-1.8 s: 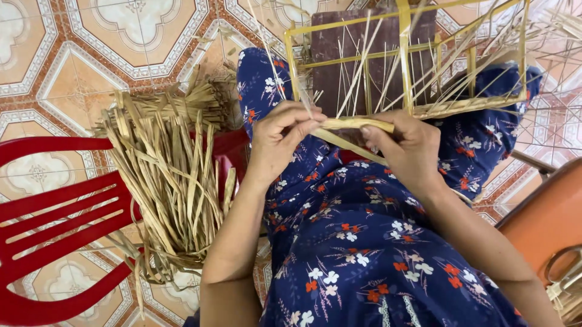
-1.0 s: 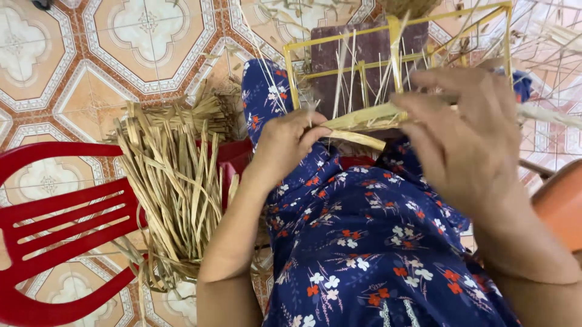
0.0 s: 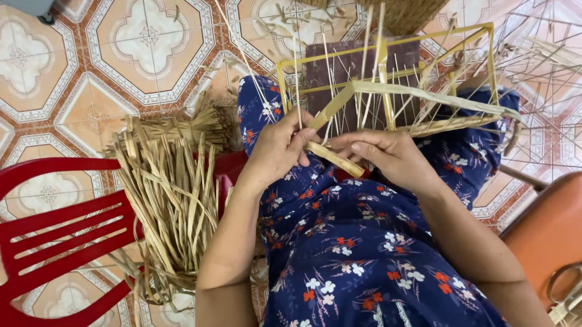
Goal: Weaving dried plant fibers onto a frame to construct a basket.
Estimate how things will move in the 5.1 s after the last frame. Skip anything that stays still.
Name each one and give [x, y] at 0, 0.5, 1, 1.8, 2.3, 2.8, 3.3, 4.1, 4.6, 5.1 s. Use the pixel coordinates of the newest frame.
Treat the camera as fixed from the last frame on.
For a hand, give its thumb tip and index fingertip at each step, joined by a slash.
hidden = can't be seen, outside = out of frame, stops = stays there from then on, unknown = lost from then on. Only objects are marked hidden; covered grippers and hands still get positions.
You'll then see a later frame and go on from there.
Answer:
yellow wire basket frame: [387, 89] [385, 79] [388, 77] [389, 77] [388, 77] [383, 80] [381, 77] [389, 75] stops
short dried fiber strip: [336, 159] [337, 155] [342, 153] [331, 119] [355, 126] [342, 130] [341, 128] [354, 126] stops
long dried fiber strip: [423, 95] [422, 130] [421, 144] [355, 159] stops
long dried fiber strip: hidden hidden hidden hidden hidden hidden hidden [197, 84] [440, 163] hidden
left hand: [314, 129]/[311, 124] [309, 136]/[310, 118] [319, 126]/[317, 120] [323, 129]/[321, 123] [336, 127]/[337, 122] [339, 110]/[339, 108] [214, 155]/[195, 150] [180, 105]/[188, 93] [327, 173]/[332, 156] [336, 127]/[331, 114]
right hand: [353, 145]/[336, 139] [376, 130]/[377, 125] [433, 143]/[424, 140] [355, 141]/[346, 120] [350, 129]/[361, 121] [355, 129]/[363, 131] [367, 129]/[365, 117] [379, 148]/[374, 122] unknown

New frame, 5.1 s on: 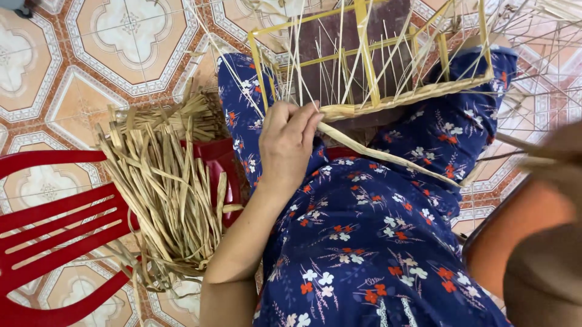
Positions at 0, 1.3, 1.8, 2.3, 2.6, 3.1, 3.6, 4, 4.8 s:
long dried fiber strip: [391, 158] [340, 136] [461, 66] [449, 133] [467, 112] [376, 115] [439, 101] [460, 96] [364, 126]
long dried fiber strip: hidden [418, 105] [478, 113] [391, 132] [369, 127] [397, 139] [439, 136] [465, 103] [458, 49]
left hand: [321, 117]/[315, 104] [325, 105]/[316, 102] [340, 114]/[333, 109] [330, 109]/[331, 107] [341, 109]/[341, 111] [343, 111]/[348, 106] [347, 106]/[344, 97] [358, 123]/[358, 117] [353, 104]/[352, 103]

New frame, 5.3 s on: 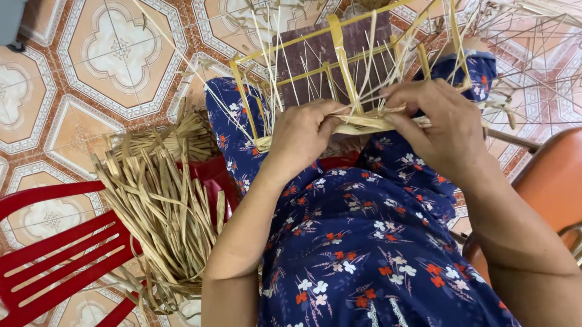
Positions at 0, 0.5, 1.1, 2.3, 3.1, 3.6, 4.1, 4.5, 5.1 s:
yellow wire basket frame: [349, 73] [349, 72] [348, 71] [352, 68] [346, 75] [349, 70] [351, 66] [351, 58] [341, 70]
long dried fiber strip: [359, 130] [372, 128] [356, 138] [423, 47] [316, 31] [315, 24] [344, 42] [392, 46] [470, 97]
long dried fiber strip: [382, 118] [382, 114] [419, 115] [461, 109] [398, 109] stops
left hand: [339, 120]/[343, 111] [335, 108]/[334, 109] [342, 106]/[333, 101] [351, 118]/[342, 120] [345, 106]/[334, 105] [348, 102]/[346, 100] [359, 129]/[334, 100] [353, 119]/[346, 86] [340, 129]/[338, 111]
right hand: [391, 111]/[395, 97] [389, 111]/[409, 111] [372, 149]/[378, 138] [346, 95]/[343, 83] [357, 34]/[352, 20] [353, 79]/[337, 69] [373, 62]/[355, 46] [406, 33]/[398, 16] [481, 91]/[476, 88]

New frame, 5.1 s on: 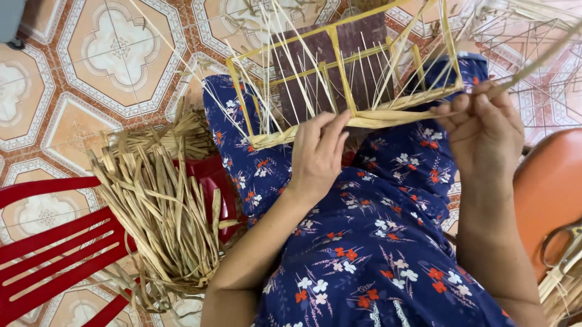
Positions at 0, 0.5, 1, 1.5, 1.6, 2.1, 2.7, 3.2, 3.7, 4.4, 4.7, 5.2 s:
yellow wire basket frame: [344, 73] [343, 70] [343, 72] [349, 75] [352, 72] [349, 70] [335, 84] [333, 76] [333, 82] [337, 80] stops
long dried fiber strip: [473, 102] [456, 113] [458, 116] [471, 134] [464, 130] [374, 124] [446, 139] [451, 86] [433, 46] [394, 114] [402, 119] [419, 116]
long dried fiber strip: [396, 114] [396, 114] [396, 114] [396, 114] [396, 114] [451, 108] [436, 119] [456, 100] [507, 189] [395, 132] [419, 142] [402, 164]
left hand: [341, 131]/[340, 113] [294, 140]/[288, 114] [316, 140]/[315, 118] [310, 131]/[326, 117] [314, 132]/[325, 116] [342, 118]/[355, 106] [350, 139]/[360, 124] [345, 118]/[342, 112] [349, 108]/[352, 106] [364, 109]/[359, 107] [359, 105]/[352, 106] [357, 105]/[349, 103]
right hand: [484, 96]/[479, 94] [503, 104]/[497, 108] [510, 110]/[507, 110] [525, 130]/[526, 128] [524, 132]/[516, 125] [382, 143]/[385, 126] [513, 152]/[500, 130] [364, 115]/[360, 106] [393, 102]/[382, 104] [404, 125]/[410, 107] [427, 121]/[428, 121] [384, 149]/[392, 135]

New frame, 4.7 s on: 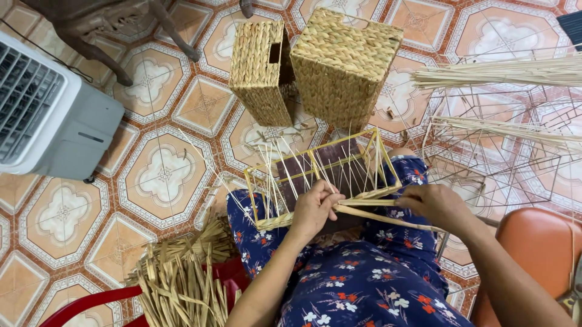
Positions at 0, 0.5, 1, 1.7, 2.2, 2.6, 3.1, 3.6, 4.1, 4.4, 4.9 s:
long dried fiber strip: [377, 202] [388, 198] [390, 201] [408, 203] [360, 206] [360, 207] [376, 227] [395, 164] [408, 169] [384, 203] [389, 200]
long dried fiber strip: [387, 219] [378, 237] [358, 221] [385, 158] [392, 158] [415, 207] [414, 191] [450, 220] [442, 219] [453, 217] [392, 214]
left hand: [340, 194]/[335, 195] [339, 194]/[333, 193] [335, 194]/[341, 191] [349, 198]/[346, 196] [352, 191]/[352, 189] [344, 199]/[341, 188] [352, 190]/[349, 187] [353, 200]/[349, 198] [355, 201]/[354, 197] [361, 203]/[362, 202] [363, 197]/[367, 197]
right hand: [398, 202]/[401, 201] [367, 227]/[371, 215] [372, 224]/[372, 218] [370, 208]/[363, 195] [360, 196]/[362, 179] [373, 197]/[381, 195] [398, 242]/[393, 226] [371, 208]/[367, 200] [386, 182]/[381, 182] [385, 204]/[378, 193] [401, 205]/[411, 201]

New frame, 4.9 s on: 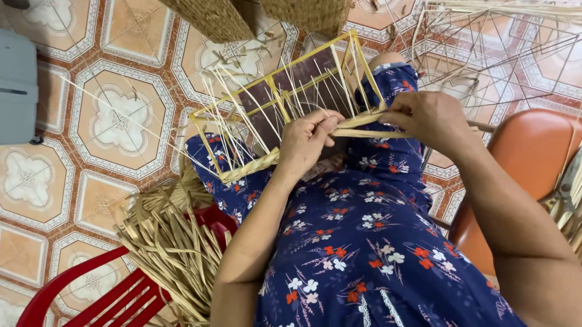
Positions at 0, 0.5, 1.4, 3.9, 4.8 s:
long dried fiber strip: [368, 118] [377, 116] [357, 127] [380, 126] [380, 126]
long dried fiber strip: [373, 134] [363, 140] [352, 63] [409, 89] [409, 89]
long dried fiber strip: hidden hidden hidden [105, 280] [199, 212]
left hand: [335, 121]/[341, 120] [334, 120]/[329, 106] [340, 110]/[339, 109] [107, 317]/[106, 310] [169, 319]/[164, 304]
right hand: [382, 123]/[394, 115] [383, 149]/[387, 132] [363, 116]/[355, 109] unknown

